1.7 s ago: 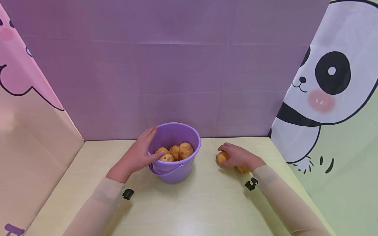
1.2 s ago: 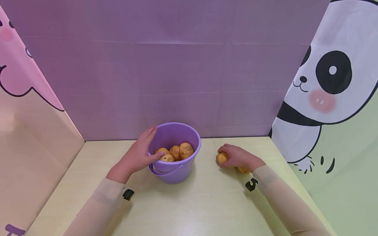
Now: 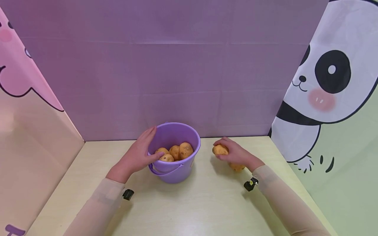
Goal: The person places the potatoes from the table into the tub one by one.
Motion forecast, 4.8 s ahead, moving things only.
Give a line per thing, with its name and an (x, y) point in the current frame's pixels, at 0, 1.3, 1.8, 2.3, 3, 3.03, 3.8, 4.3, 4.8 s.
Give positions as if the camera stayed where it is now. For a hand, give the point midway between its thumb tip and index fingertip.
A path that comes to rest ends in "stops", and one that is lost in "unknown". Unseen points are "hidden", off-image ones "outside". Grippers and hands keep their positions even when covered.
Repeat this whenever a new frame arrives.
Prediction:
oval yellow potato: (221, 151) (216, 140) (214, 135) (209, 131) (198, 128) (197, 128) (184, 128) (175, 131) (170, 133)
right hand: (209, 150) (203, 141) (201, 135) (196, 131) (186, 128) (186, 129) (173, 129) (165, 131) (160, 134)

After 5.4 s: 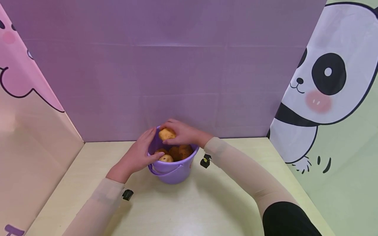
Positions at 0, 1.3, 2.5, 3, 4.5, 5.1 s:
oval yellow potato: (168, 134) (169, 143) stops
right hand: (158, 136) (161, 135) (194, 134) (205, 138) (229, 152) (227, 156)

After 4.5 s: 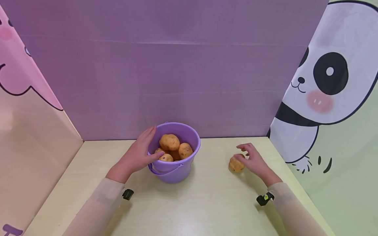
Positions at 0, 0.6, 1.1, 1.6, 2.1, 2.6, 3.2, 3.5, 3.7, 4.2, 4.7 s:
round yellow potato: (237, 164) (237, 163) (236, 163) (236, 162) (236, 162) (235, 159) (232, 156) (230, 154) (229, 152) (224, 147) (218, 142)
right hand: (229, 151) (227, 156) (224, 160) (224, 161) (224, 161) (223, 158) (220, 153) (218, 152) (216, 150) (211, 146) (205, 142)

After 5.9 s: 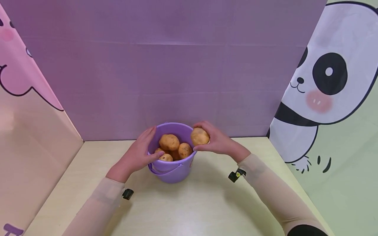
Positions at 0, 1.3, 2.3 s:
round yellow potato: (200, 137) (183, 140) hidden
right hand: (188, 138) (171, 142) unknown

